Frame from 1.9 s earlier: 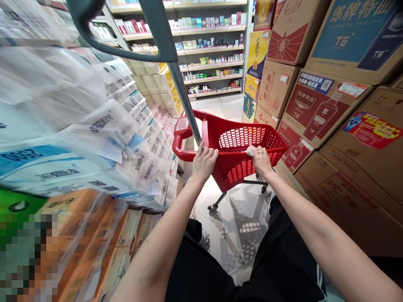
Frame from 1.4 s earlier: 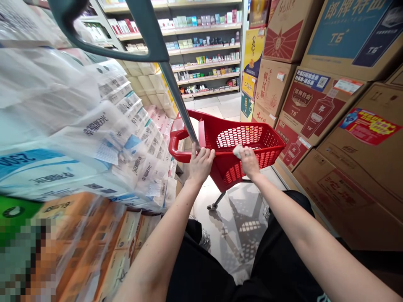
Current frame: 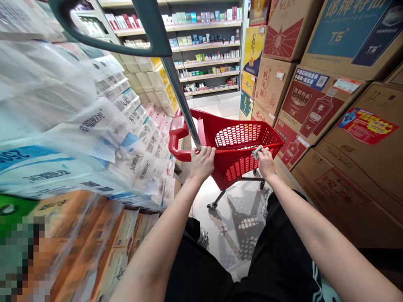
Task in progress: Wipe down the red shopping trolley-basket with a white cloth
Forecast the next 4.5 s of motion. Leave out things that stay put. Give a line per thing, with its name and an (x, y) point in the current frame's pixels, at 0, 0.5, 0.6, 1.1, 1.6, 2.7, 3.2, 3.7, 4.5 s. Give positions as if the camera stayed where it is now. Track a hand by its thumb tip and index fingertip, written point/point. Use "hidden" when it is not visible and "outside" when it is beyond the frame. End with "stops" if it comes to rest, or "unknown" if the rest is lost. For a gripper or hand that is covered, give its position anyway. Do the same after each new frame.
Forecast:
white cloth: (258, 152) (237, 163) (229, 170) (224, 168) (221, 146) (216, 149) (229, 152) (233, 160) (228, 161)
left hand: (212, 158)/(216, 150) (215, 159)/(220, 149) (215, 158)/(220, 149) (215, 158)/(219, 149) (213, 158)/(219, 148) (204, 149)/(203, 153) (213, 152)/(206, 159) (212, 152)/(208, 157) (213, 150)/(211, 155)
right hand: (259, 158)/(255, 153) (235, 168)/(233, 164) (230, 174)/(226, 170) (225, 161)/(223, 161) (226, 150)/(223, 145) (216, 148)/(213, 146) (227, 141)/(224, 143) (229, 167)/(231, 157) (220, 164)/(235, 157)

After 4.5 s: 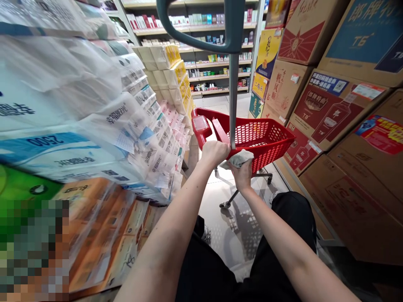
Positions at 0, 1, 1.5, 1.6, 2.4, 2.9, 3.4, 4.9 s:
red shopping trolley-basket: (246, 143) (246, 142) (247, 143) (248, 144) (245, 143) (240, 145) (231, 145) (231, 139)
white cloth: (239, 159) (241, 170) (240, 152) (242, 153) (246, 151) (263, 113) (257, 109) (249, 144)
left hand: (227, 147)/(223, 152) (234, 146)/(227, 152) (231, 140)/(229, 141) (227, 137)/(229, 137) (222, 141)/(226, 152) (233, 143)/(234, 151) (229, 144)/(230, 151) (213, 133)/(213, 129)
right hand: (231, 161)/(246, 155) (236, 169)/(240, 166) (239, 146)/(236, 147) (243, 143)/(238, 149) (242, 145)/(244, 143) (261, 108)/(258, 111) (254, 103)/(253, 111) (246, 144)/(243, 145)

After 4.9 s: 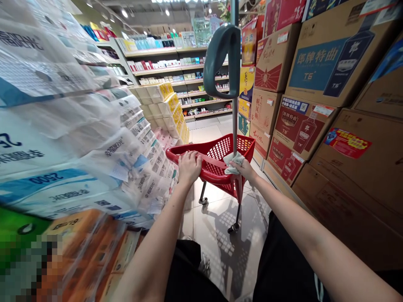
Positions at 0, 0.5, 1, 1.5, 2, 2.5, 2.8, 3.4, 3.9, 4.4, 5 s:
white cloth: (234, 163) (241, 171) (224, 168) (225, 167) (230, 164) (225, 164) (233, 165) (228, 165) (246, 161) (241, 161) (240, 160)
left hand: (201, 156)/(202, 153) (201, 157)/(202, 156) (205, 157)/(204, 156) (206, 157)/(205, 156) (206, 157)/(206, 155) (209, 157)/(208, 154) (213, 156)/(212, 154) (213, 156)/(214, 155) (221, 154)/(223, 156) (220, 153)/(219, 158) (223, 151)/(221, 157)
right hand: (230, 163)/(229, 164) (236, 179)/(238, 165) (220, 161)/(227, 171) (227, 165)/(227, 170) (217, 169)/(222, 167) (226, 162)/(226, 168) (227, 152)/(231, 166) (228, 163)/(228, 167) (244, 152)/(247, 164) (233, 169)/(235, 159) (236, 152)/(239, 158)

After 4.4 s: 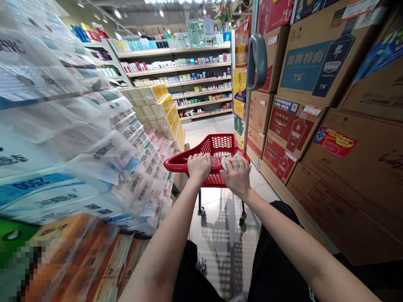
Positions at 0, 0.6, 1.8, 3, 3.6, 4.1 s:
red shopping trolley-basket: (215, 160) (215, 159) (201, 166) (202, 169) (203, 168) (204, 166)
left hand: (211, 155)/(210, 159) (214, 153)/(213, 159) (206, 157)/(205, 162) (195, 164)/(194, 169) stops
right hand: (223, 170)/(225, 161) (226, 154)/(230, 160) (218, 176)/(216, 163) (227, 162)/(227, 159) (219, 155)/(222, 160) (211, 155)/(214, 161)

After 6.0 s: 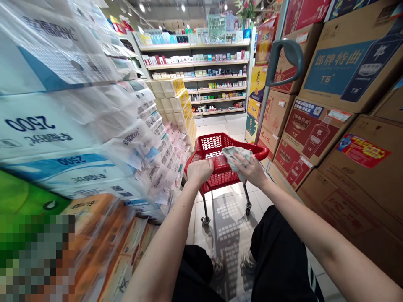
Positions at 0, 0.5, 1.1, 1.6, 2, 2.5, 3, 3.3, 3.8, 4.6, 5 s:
white cloth: (237, 158) (242, 156) (230, 161) (227, 162) (231, 158) (228, 162) (229, 158) (242, 158) (230, 158) (230, 158) (256, 157)
right hand: (239, 169)/(232, 161) (237, 163)/(234, 156) (221, 152)/(224, 156) (219, 153)/(224, 159) (222, 161)/(223, 158) (219, 154)/(223, 158) (220, 160)/(221, 158) (235, 151)/(236, 154) (221, 165)/(221, 160) (226, 172)/(222, 163) (254, 160)/(251, 152)

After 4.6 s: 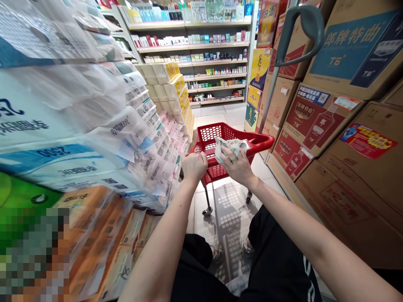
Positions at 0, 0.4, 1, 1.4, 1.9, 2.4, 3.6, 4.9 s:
white cloth: (229, 149) (256, 148) (238, 149) (236, 149) (226, 150) (251, 149) (239, 152) (228, 154)
right hand: (225, 164)/(220, 155) (254, 151)/(251, 143) (235, 147)/(234, 142) (232, 140)/(234, 144) (215, 160)/(217, 153) (244, 161)/(245, 148) (230, 144)/(234, 146) (219, 156)/(219, 150)

